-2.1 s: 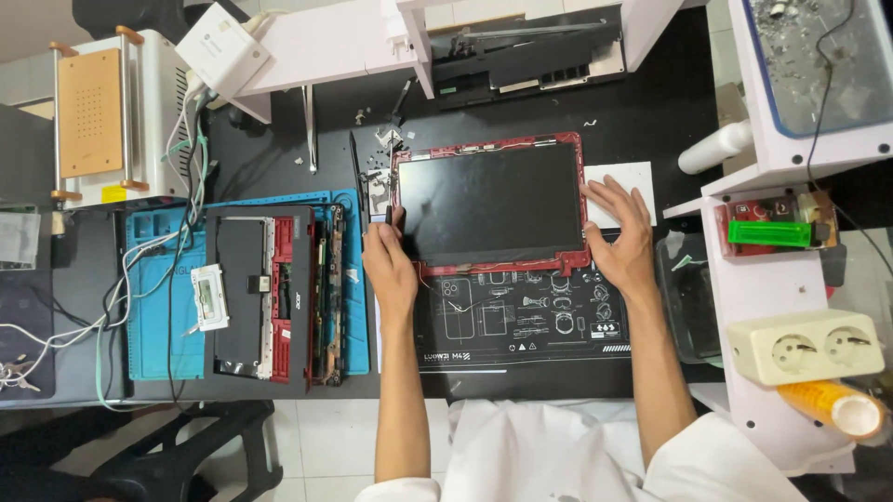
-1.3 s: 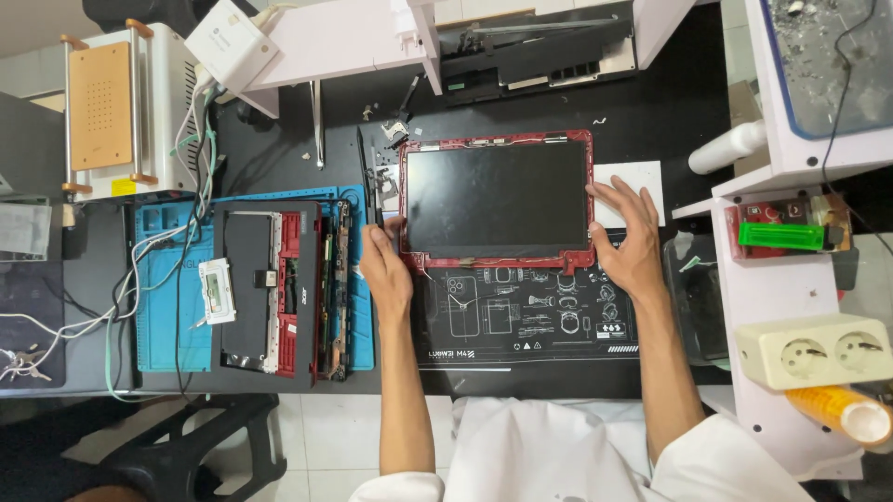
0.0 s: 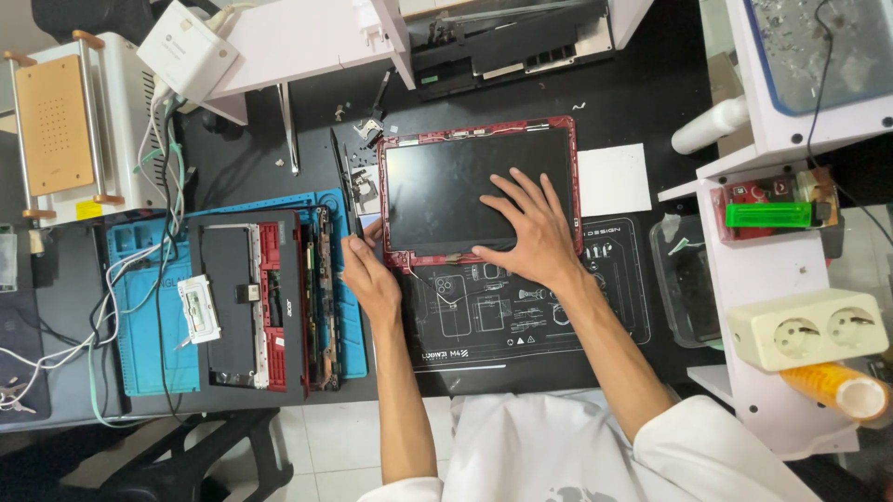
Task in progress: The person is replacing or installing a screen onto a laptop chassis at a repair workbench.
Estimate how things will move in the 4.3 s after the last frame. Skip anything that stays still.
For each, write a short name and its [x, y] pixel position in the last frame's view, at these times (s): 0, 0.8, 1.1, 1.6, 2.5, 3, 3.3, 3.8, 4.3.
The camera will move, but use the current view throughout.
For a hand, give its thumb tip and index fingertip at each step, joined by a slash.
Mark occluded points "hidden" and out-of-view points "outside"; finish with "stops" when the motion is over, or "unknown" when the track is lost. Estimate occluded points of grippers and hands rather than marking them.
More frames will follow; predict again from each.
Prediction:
left hand: [355, 236]/[373, 238] [363, 262]/[360, 266] [392, 261]/[372, 254] [429, 259]/[415, 250] [401, 242]/[378, 225] [385, 242]/[358, 225] [403, 210]/[377, 182] [400, 169]/[379, 136] [384, 159]/[365, 138]
right hand: [478, 253]/[483, 202] [472, 256]/[470, 240] [471, 251]/[471, 236] [470, 256]/[461, 227] [468, 257]/[456, 221] stops

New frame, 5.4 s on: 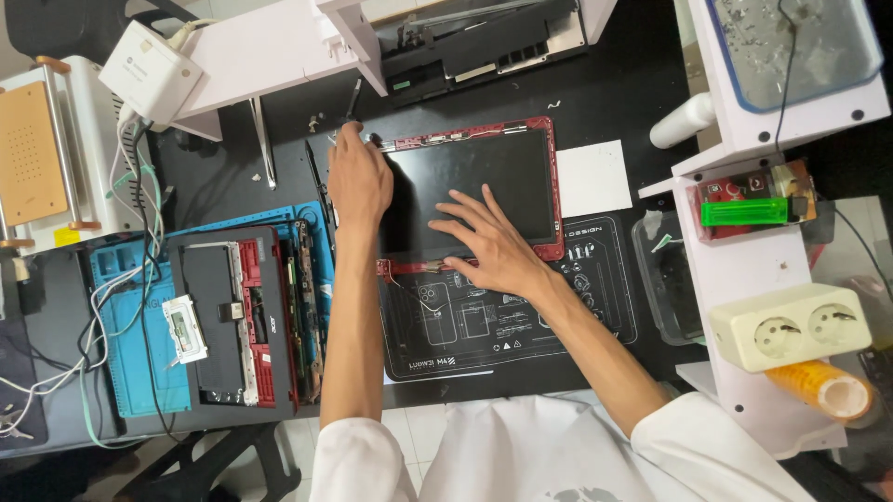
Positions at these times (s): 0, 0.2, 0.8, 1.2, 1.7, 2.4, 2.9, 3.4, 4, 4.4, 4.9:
left hand: [369, 144]/[359, 126] [374, 136]/[365, 124] [385, 142]/[366, 117] [386, 139]/[371, 122] [383, 138]/[368, 125] [381, 132]/[369, 127] [380, 138]/[369, 130] [388, 146]/[371, 135] [418, 243]/[403, 200] [404, 260]/[421, 226] [420, 273]/[438, 251]
right hand: [449, 266]/[434, 226] [447, 266]/[434, 226] [442, 278]/[430, 230] [441, 276]/[431, 228] [440, 274]/[431, 227] [441, 274]/[432, 227] [441, 274]/[431, 226] [442, 275]/[432, 225] [445, 276]/[436, 236] [443, 275]/[436, 269] [447, 277]/[445, 271]

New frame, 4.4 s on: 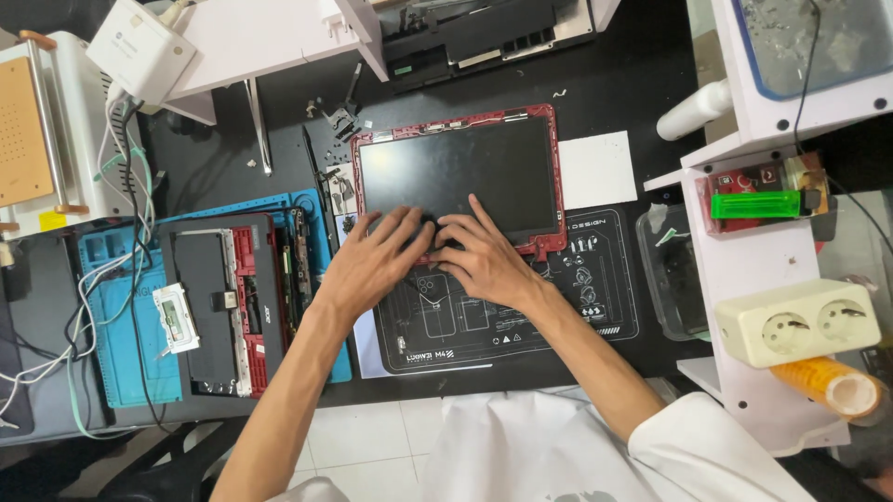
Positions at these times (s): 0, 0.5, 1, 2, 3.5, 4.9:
left hand: [404, 254]/[422, 220] [421, 268]/[440, 245] [414, 271]/[433, 258] [409, 271]/[427, 258] [417, 275]/[444, 266] [419, 280]/[427, 259]
right hand: [444, 269]/[438, 263] [448, 271]/[446, 265] [446, 271]/[440, 263] [446, 273]/[445, 269] [371, 170]/[384, 134] [378, 146]/[384, 140]

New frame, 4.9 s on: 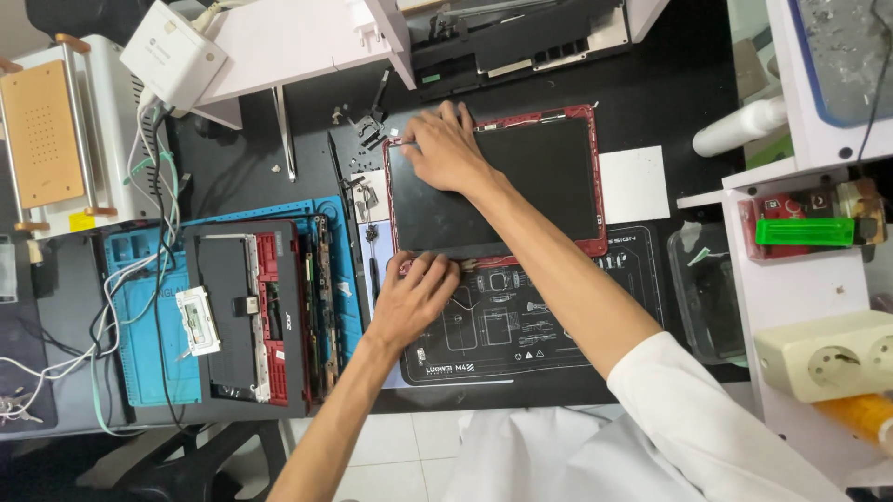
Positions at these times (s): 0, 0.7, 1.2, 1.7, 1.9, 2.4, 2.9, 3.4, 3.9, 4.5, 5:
left hand: [444, 288]/[453, 268] [477, 292]/[476, 264] [481, 296]/[475, 265] [489, 297]/[485, 264] [492, 295]/[484, 262] [499, 292]/[476, 259] [484, 288]/[467, 263] [482, 287]/[465, 255] [480, 284]/[469, 254] [426, 262]/[429, 237] [403, 258]/[400, 234]
right hand: [405, 150]/[411, 144] [400, 150]/[412, 147] [394, 154]/[412, 147] [393, 155]/[413, 146] [392, 157]/[413, 146] [401, 167]/[411, 148] [407, 176]/[410, 144] [406, 183]/[409, 143] [421, 195]/[411, 158] [533, 238]/[533, 190] [547, 234]/[549, 192]

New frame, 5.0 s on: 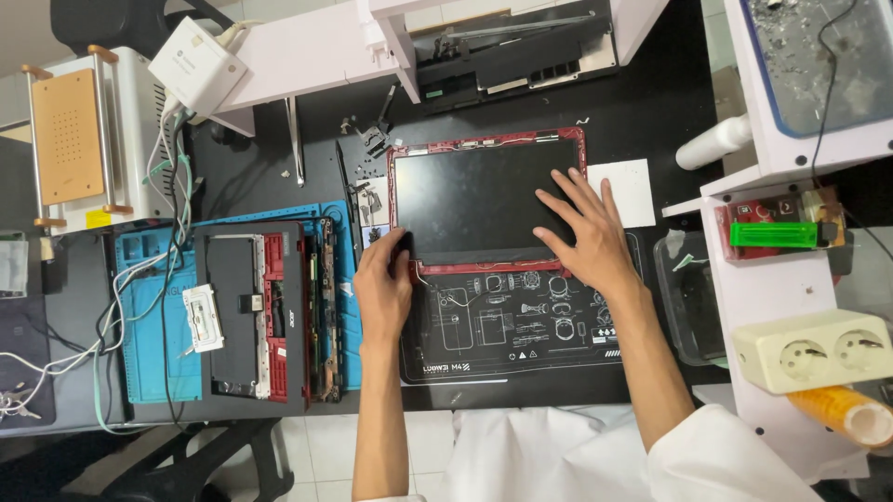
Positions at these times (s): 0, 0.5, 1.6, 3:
left hand: [401, 253]/[399, 229] [414, 261]/[408, 237] [402, 263]/[397, 259] [262, 415]/[252, 421]
right hand: [537, 233]/[539, 194] [540, 228]/[541, 192] [557, 207]/[559, 177] [263, 247]/[262, 228]

